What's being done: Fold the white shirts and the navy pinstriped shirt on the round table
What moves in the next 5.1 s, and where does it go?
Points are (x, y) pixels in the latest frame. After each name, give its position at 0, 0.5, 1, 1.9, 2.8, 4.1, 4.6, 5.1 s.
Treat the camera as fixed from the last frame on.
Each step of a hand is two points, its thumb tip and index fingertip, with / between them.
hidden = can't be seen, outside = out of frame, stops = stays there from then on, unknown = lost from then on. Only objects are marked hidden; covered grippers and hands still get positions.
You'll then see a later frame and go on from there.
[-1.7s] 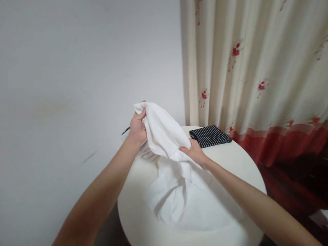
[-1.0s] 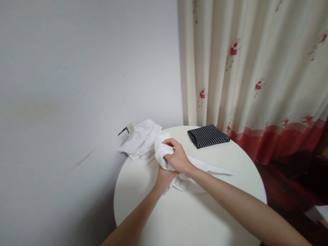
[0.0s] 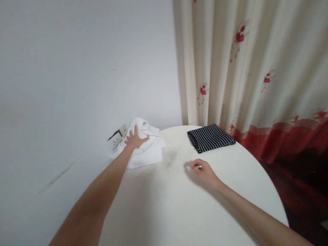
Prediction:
white shirt: (145, 141) (143, 141) (138, 145) stops
navy pinstriped shirt: (211, 138) (211, 138) (211, 138) (194, 158) (194, 178) (200, 173) (198, 170) (188, 166)
left hand: (149, 137)/(135, 127) (146, 134)/(131, 126) (150, 141)/(153, 129) (169, 169)/(174, 157) (174, 169)/(179, 165) (188, 197)/(193, 184) (188, 196)/(198, 195) (162, 175)/(169, 178)
right hand: (193, 167)/(191, 168) (193, 169)/(190, 170) (199, 157)/(196, 152) (197, 175)/(203, 178) (171, 197)/(172, 194) (217, 151)/(215, 149) (212, 153)/(211, 146) (224, 148)/(220, 145)

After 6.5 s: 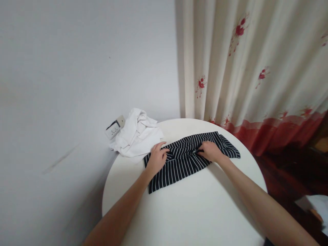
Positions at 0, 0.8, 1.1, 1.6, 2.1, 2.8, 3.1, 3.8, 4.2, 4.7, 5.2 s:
navy pinstriped shirt: (187, 157) (187, 157) (187, 157) (187, 158) (186, 160) (188, 158) (193, 156) (192, 162) (193, 157) (181, 138) (177, 169)
left hand: (165, 153)/(171, 153) (167, 151)/(168, 151) (163, 151)/(170, 146) (172, 156)/(174, 149) (161, 153)/(168, 150) (189, 190)/(196, 173) (183, 166)/(186, 169) (185, 172)/(185, 171) (178, 146)/(179, 150) (162, 96)/(161, 104) (182, 157)/(183, 139)
right hand: (199, 153)/(199, 153) (197, 157)/(193, 151) (194, 156)/(190, 153) (197, 156)/(194, 154) (199, 150)/(199, 154) (212, 171)/(206, 168) (219, 161)/(217, 165) (201, 166)/(201, 166) (203, 150)/(203, 151) (204, 117)/(204, 123) (195, 139)/(191, 138)

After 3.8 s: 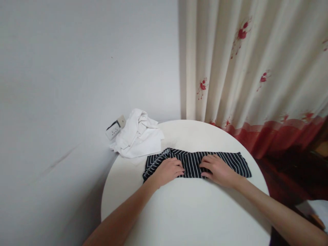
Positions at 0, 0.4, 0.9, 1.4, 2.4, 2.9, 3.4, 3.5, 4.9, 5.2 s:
white shirt: (138, 134) (138, 134) (138, 134) (138, 134) (138, 134) (138, 134) (138, 134) (138, 134) (146, 145) (146, 144)
navy pinstriped shirt: (193, 165) (194, 160) (183, 142) (178, 173) (138, 124) (135, 126) stops
left hand: (185, 175)/(185, 174) (179, 149)/(180, 153) (164, 99)/(163, 106) (183, 160)/(183, 142) (136, 138)/(136, 134) (178, 160)/(177, 150) (179, 163)/(179, 155) (179, 163)/(179, 155) (141, 150)/(140, 141) (136, 150)/(132, 142)
right hand: (202, 169)/(202, 170) (204, 153)/(204, 154) (205, 120)/(205, 126) (196, 141)/(192, 140) (201, 150)/(198, 150) (195, 156)/(191, 151) (189, 162)/(188, 154) unknown

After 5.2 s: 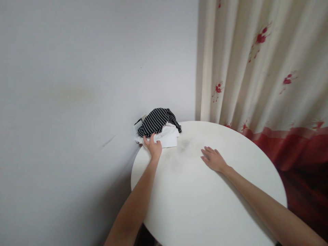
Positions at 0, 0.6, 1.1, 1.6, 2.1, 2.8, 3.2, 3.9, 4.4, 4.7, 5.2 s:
white shirt: (166, 137) (166, 137) (166, 136) (153, 136) (156, 127) stops
navy pinstriped shirt: (157, 121) (157, 121) (157, 121) (161, 119) (181, 133) (186, 137) (187, 136) (211, 147) (223, 157) (221, 161) (216, 160)
left hand: (157, 141)/(154, 134) (157, 141)/(152, 133) (162, 140)/(156, 131) (179, 146)/(180, 135) (169, 141)/(170, 132) (163, 143)/(161, 134) (174, 134)/(177, 128) (162, 125)/(159, 121) (200, 158)/(206, 154) (176, 135)/(179, 127) (173, 139)/(173, 129)
right hand: (203, 157)/(202, 151) (202, 157)/(202, 150) (203, 156)/(202, 150) (203, 157)/(202, 150) (205, 154)/(203, 150) (199, 152)/(198, 143) (196, 148)/(191, 143) (234, 169)/(225, 164) (229, 191)/(224, 187) (232, 178)/(225, 175) (235, 168)/(229, 160)

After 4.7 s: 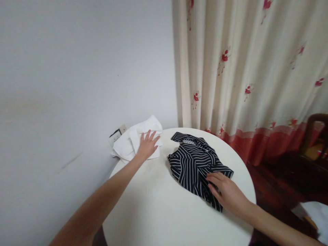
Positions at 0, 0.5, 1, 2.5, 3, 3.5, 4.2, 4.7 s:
navy pinstriped shirt: (198, 168) (196, 167) (201, 172) (198, 153) (198, 140) (199, 160) (201, 167) (192, 119)
left hand: (157, 145)/(160, 137) (155, 150)/(155, 139) (181, 169)/(186, 159) (168, 158)/(177, 157) (171, 125)/(176, 122) (172, 133)/(175, 136) (169, 165)/(171, 162) (166, 105)/(166, 106)
right hand: (210, 184)/(204, 181) (214, 172)/(209, 165) (219, 185)/(213, 172) (231, 154)/(221, 150) (227, 120)/(222, 119) (222, 133)/(218, 134) (227, 156)/(223, 157) (216, 97)/(214, 95)

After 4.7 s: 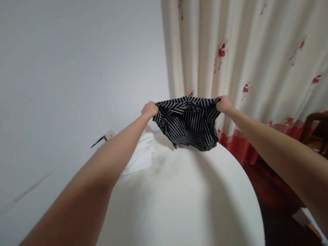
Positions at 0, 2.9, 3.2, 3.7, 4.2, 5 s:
navy pinstriped shirt: (188, 123) (189, 167) (189, 176) (190, 179) (188, 184) (189, 173)
left hand: (158, 108)/(157, 109) (160, 121)/(157, 117) (169, 138)/(171, 133) (152, 179)/(155, 177) (138, 186)/(142, 177) (176, 206)/(180, 207)
right hand: (214, 99)/(212, 96) (210, 110)/(209, 109) (208, 131)/(205, 132) (225, 160)/(223, 157) (249, 153)/(246, 144) (217, 193)/(217, 201)

